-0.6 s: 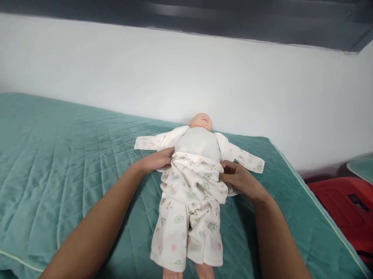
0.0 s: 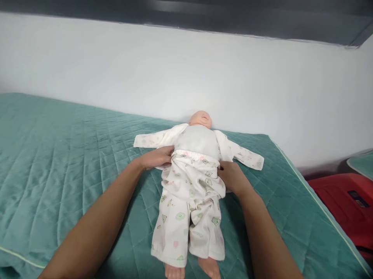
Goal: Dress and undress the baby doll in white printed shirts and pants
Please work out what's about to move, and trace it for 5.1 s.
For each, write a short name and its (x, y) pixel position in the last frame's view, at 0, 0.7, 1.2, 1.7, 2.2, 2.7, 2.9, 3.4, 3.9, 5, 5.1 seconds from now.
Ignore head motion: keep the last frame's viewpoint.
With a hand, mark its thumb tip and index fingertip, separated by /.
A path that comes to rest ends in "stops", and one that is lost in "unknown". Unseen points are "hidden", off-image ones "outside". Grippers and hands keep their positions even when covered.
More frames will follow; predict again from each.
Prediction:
white printed baby pants: (191, 198) (195, 196) (195, 196) (194, 196) (194, 195) (195, 195) (198, 197) (201, 200) stops
right hand: (217, 169)/(221, 175) (213, 163)/(220, 162) (217, 169)/(216, 163) (215, 167)/(216, 166) (219, 163)/(217, 161) (213, 163)/(211, 156) (214, 161)/(212, 152) (213, 161)/(212, 152) (213, 161)/(211, 150) (213, 161)/(211, 152) (213, 162)/(211, 153)

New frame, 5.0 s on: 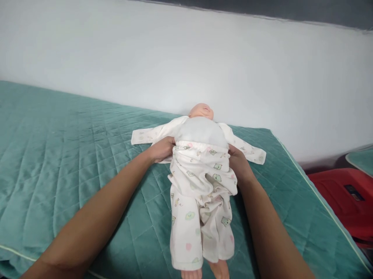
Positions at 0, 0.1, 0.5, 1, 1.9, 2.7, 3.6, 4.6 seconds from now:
white printed baby pants: (202, 195) (202, 194) (200, 195) (200, 198) (200, 191) (200, 188) (202, 181) (198, 176)
left hand: (184, 153)/(186, 153) (183, 153)/(185, 154) (173, 149)/(174, 146) (188, 151)/(184, 146) (186, 131)/(181, 133) (189, 128)/(184, 132) (190, 123)/(188, 127) (182, 133)/(188, 127)
right hand: (215, 155)/(213, 145) (215, 155)/(213, 146) (219, 156)/(218, 151) (218, 152)/(219, 151) (208, 137)/(215, 142) (207, 131)/(211, 138) (207, 126)/(210, 133) (212, 133)/(204, 125)

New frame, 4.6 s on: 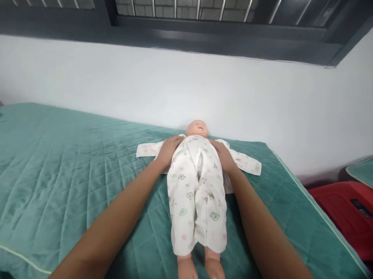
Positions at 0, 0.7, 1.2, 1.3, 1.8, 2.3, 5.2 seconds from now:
left hand: (182, 147)/(187, 141) (176, 158)/(181, 154) (180, 156)/(181, 157) stops
right hand: (209, 146)/(201, 140) (218, 158)/(217, 161) (215, 159)/(216, 160) (214, 159)/(216, 158) (213, 160)/(215, 159) (213, 161)/(214, 158) (210, 164)/(207, 164)

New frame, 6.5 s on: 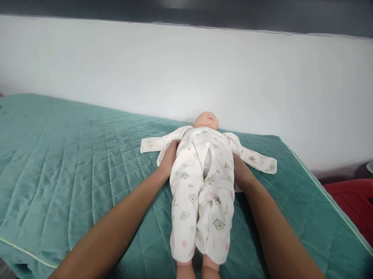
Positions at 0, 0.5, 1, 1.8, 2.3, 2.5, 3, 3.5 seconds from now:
white printed baby pants: (202, 184) (202, 181) (206, 184) (207, 197) (205, 206) (203, 207) (202, 189) (202, 189)
left hand: (186, 150)/(185, 142) (187, 146)/(189, 142) (180, 171)/(181, 161) (181, 252)/(192, 249) outside outside (163, 202)/(175, 189) (192, 187)/(196, 177)

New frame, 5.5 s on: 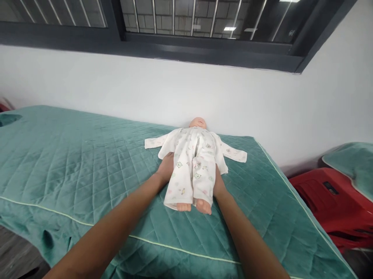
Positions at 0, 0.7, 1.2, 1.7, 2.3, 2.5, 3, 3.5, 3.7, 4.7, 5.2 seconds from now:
white printed baby pants: (194, 167) (194, 167) (195, 168) (194, 170) (192, 174) stops
white printed baby shirt: (219, 151) (219, 151) (219, 151) (219, 151) (219, 155) (217, 155) (216, 151) (196, 148) (195, 148) (194, 148) (195, 157)

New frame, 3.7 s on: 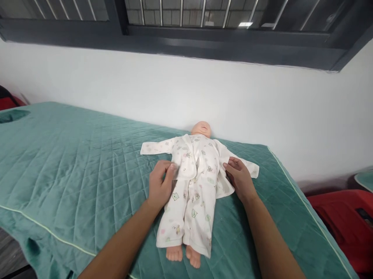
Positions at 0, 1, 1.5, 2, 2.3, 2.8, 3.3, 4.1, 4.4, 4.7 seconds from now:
left hand: (173, 166)/(177, 173) (174, 155)/(177, 152) (195, 134)/(198, 135) (197, 134)/(197, 136) (200, 131)/(200, 133) (199, 136)/(201, 136) (198, 136)/(198, 135) (198, 138)/(200, 133) (196, 137)/(201, 137) (197, 137)/(200, 138)
right hand: (225, 162)/(228, 158) (217, 151)/(216, 150) (200, 138)/(208, 140) (204, 134)/(204, 138) (204, 133)/(203, 133) (204, 136)/(201, 133) (201, 137)/(199, 136) (199, 139)/(200, 138) (202, 139)/(202, 140) (202, 139)/(201, 140)

